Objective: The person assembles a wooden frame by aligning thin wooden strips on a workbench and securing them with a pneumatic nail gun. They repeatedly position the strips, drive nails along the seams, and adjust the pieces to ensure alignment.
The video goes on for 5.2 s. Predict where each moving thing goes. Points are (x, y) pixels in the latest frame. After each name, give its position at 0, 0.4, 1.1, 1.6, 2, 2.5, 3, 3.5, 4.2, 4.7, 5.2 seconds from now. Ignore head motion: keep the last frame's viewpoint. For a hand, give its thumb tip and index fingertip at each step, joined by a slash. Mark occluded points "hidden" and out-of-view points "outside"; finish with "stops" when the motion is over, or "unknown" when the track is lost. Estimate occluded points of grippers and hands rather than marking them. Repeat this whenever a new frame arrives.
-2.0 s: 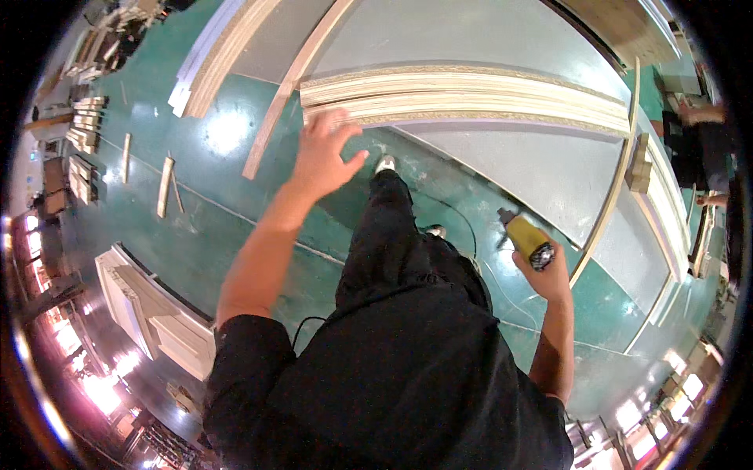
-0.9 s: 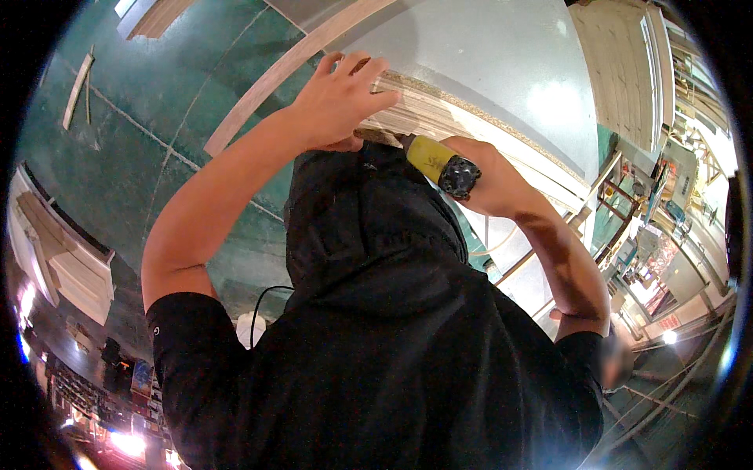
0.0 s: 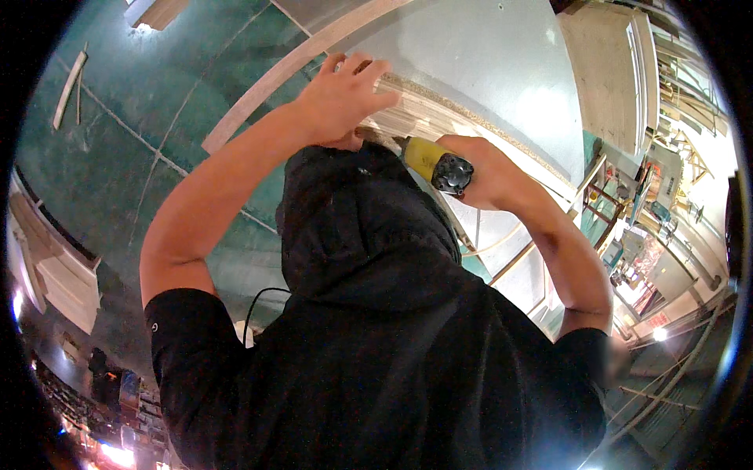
yellow pneumatic nail gun: (434, 162) (455, 106) (450, 106) (499, 237) (509, 219) (521, 211) (521, 206) (526, 190) (534, 181) (548, 157) (542, 151)
bundle of long wooden strips: (461, 127) (452, 133) (446, 133) (498, 155) (517, 161) (523, 157) (504, 150) (481, 142) (479, 139) stops
left hand: (348, 132)/(394, 97) (350, 133)/(394, 97) (348, 135)/(391, 97) (343, 140)/(385, 90) (462, 169)/(506, 137) (472, 155)/(507, 138) (472, 166)/(510, 136) (481, 168)/(516, 142) (479, 170)/(518, 146) (486, 170)/(514, 158) (485, 168)/(513, 161)
right hand: (448, 182)/(440, 157) (463, 136)/(456, 109) (459, 134)/(453, 106) (496, 251)/(499, 228) (506, 239)/(511, 212) (518, 229)/(512, 215) (528, 215)/(528, 199) (528, 200)/(530, 188) (537, 203)/(537, 181) (551, 177)/(551, 156) (547, 173)/(544, 152)

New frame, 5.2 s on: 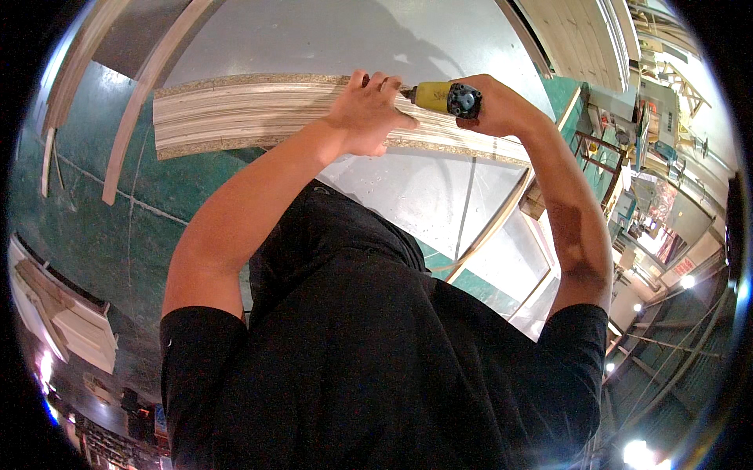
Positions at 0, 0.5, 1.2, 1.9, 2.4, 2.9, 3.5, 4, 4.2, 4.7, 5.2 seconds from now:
yellow pneumatic nail gun: (445, 98) (483, 150) (543, 199) (533, 201) (533, 201) (534, 203) (544, 173) (544, 173) (544, 194) (466, 224) (466, 219)
bundle of long wooden strips: (353, 110) (361, 113) (426, 117) (421, 139) (421, 139) (422, 138) (418, 139) (415, 138) (412, 137) (397, 133) (358, 116)
left hand: (378, 144)/(414, 124) (378, 147)/(414, 123) (485, 160)/(516, 130) (468, 178)/(494, 167) (468, 179)/(493, 167) (469, 179)/(494, 167) (470, 182)/(493, 168) (468, 182)/(490, 168) (471, 180)/(492, 167) (365, 167)/(367, 143) (161, 110)/(146, 98)
right hand: (461, 124)/(449, 98) (485, 175)/(487, 158) (537, 206)/(538, 200) (527, 205)/(526, 193) (528, 207)/(526, 194) (529, 207)/(528, 198) (540, 184)/(537, 163) (540, 181)/(537, 165) (538, 198)/(540, 189) (461, 240)/(473, 214) (525, 188)/(539, 187)

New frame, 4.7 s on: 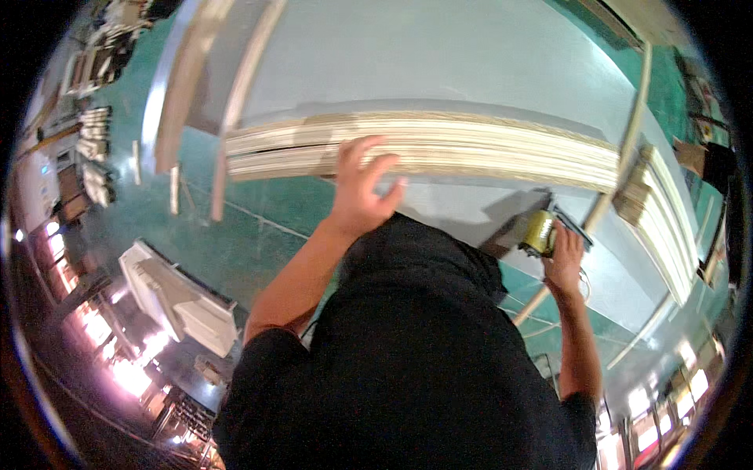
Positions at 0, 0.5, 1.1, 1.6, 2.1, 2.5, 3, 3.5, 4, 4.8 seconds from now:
yellow pneumatic nail gun: (545, 233) (544, 227) (544, 227) (544, 227) (544, 227) (544, 227) (544, 227) (544, 227) (544, 227) (538, 219)
bundle of long wooden strips: (424, 145) (411, 134) (416, 152) (434, 121) (435, 89) (421, 91) (424, 116) (420, 119) (389, 128) (387, 128)
left hand: (400, 182)/(395, 160) (250, 156)/(237, 149) (238, 175)/(235, 168) (227, 117)/(227, 140) (228, 127)/(229, 128) (231, 128)/(226, 130) (249, 159)/(242, 162) (286, 186)/(279, 125) (289, 181)/(278, 128) (282, 192)/(264, 137)
right hand: (549, 252)/(557, 221) (620, 183)/(636, 179) (604, 156)/(619, 149) (613, 117)/(616, 115) (611, 109)/(612, 95) (596, 87)/(613, 86) (602, 103)/(616, 106) (525, 151)/(497, 76) (531, 144)/(502, 78) (544, 239)/(560, 204)

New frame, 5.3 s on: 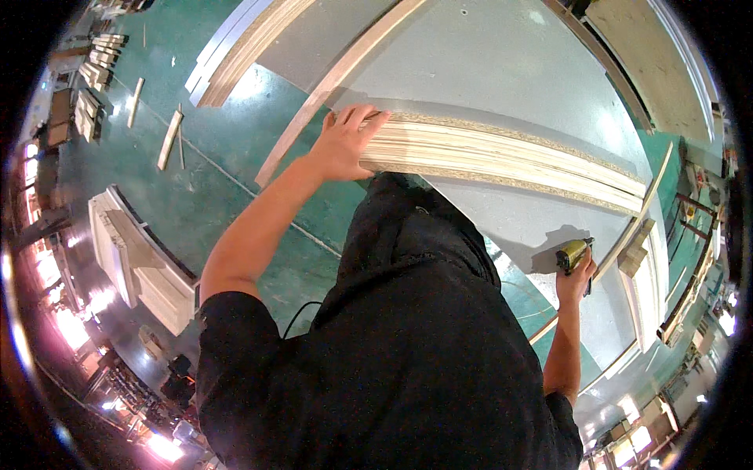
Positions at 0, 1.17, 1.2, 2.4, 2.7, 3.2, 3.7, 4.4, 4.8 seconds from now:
yellow pneumatic nail gun: (573, 255) (568, 260) (568, 260) (568, 260) (571, 253) (577, 253) (477, 208) (424, 167) (423, 168)
bundle of long wooden strips: (488, 154) (520, 171) (522, 170) (504, 160) (504, 160) (498, 154) (495, 150) (490, 140) (490, 139)
left hand: (365, 168)/(382, 110) (310, 147)/(309, 145) (309, 147)/(308, 145) (361, 171)/(348, 115) (361, 173)/(394, 115) (373, 163)/(404, 116) (374, 165)/(401, 113) (379, 159)/(403, 110) (380, 159)/(405, 110)
right hand: (565, 268)/(590, 245) (631, 198)/(633, 200) (631, 196)/(632, 199) (601, 237)/(614, 230) (557, 267)/(582, 252) (569, 265)/(589, 252) (487, 225)/(481, 205) (452, 189)/(432, 163) (446, 184)/(434, 169)

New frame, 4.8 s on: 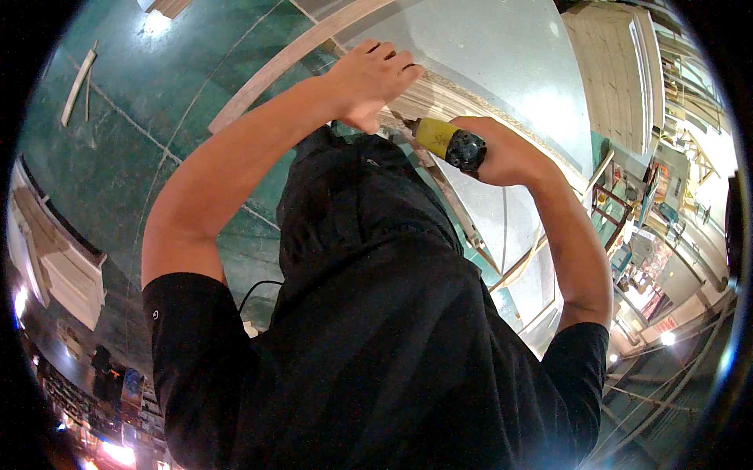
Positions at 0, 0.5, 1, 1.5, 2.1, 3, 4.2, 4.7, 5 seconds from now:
yellow pneumatic nail gun: (448, 141) (450, 141) (458, 130) (470, 100) (468, 89) (491, 136) (538, 190) stops
bundle of long wooden strips: (471, 114) (469, 115) (465, 110) (454, 121) (454, 120) (456, 117) (451, 129) (445, 124) (446, 125)
left hand: (367, 115)/(416, 67) (368, 119)/(416, 68) (370, 115)/(418, 69) (367, 114)/(411, 75) (366, 117)/(414, 78) (359, 118)/(407, 74) (478, 162)/(514, 142) stops
right hand: (461, 161)/(449, 143) (461, 160)/(450, 139) (473, 163)/(454, 127) (480, 130)/(469, 98) (476, 123)/(468, 90) (495, 168)/(493, 143) (537, 203)/(535, 185) (540, 200)/(537, 181) (540, 203)/(537, 179)

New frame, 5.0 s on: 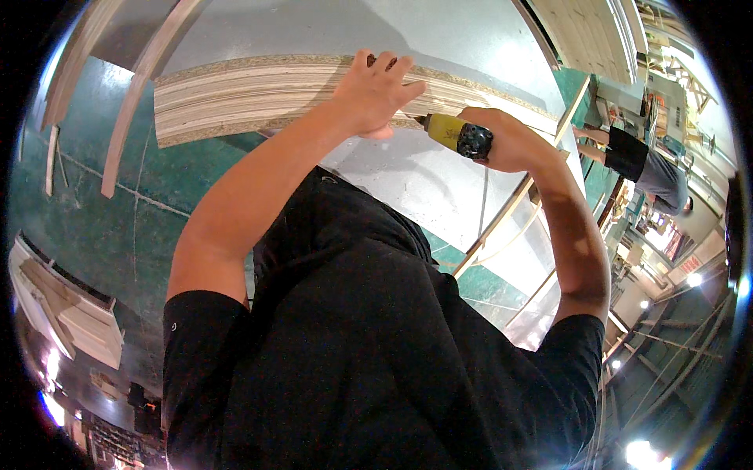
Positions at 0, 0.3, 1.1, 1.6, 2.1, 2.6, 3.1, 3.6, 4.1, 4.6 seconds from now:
yellow pneumatic nail gun: (456, 134) (457, 137) (471, 90) (465, 83) (498, 120) (533, 185) (544, 155) (535, 169) (518, 223) (515, 229)
bundle of long wooden strips: (359, 94) (358, 94) (357, 91) (355, 92) (372, 92) (410, 101) (411, 97) (413, 107) (418, 130) (417, 137)
left hand: (381, 125)/(422, 85) (381, 124)/(422, 84) (381, 121)/(419, 85) (381, 123)/(422, 86) (379, 119)/(421, 84) (327, 135)/(364, 79) (480, 132)/(508, 105) (474, 145)/(506, 124) (468, 173)/(500, 152) (459, 181)/(496, 163)
right hand: (474, 154)/(458, 124) (474, 156)/(459, 124) (485, 126)/(469, 79) (485, 107)/(467, 82) (507, 149)/(500, 112) (539, 202)/(538, 178) (550, 169)/(547, 148) (542, 181)/(538, 165) (522, 244)/(516, 217) (522, 242)/(520, 220)

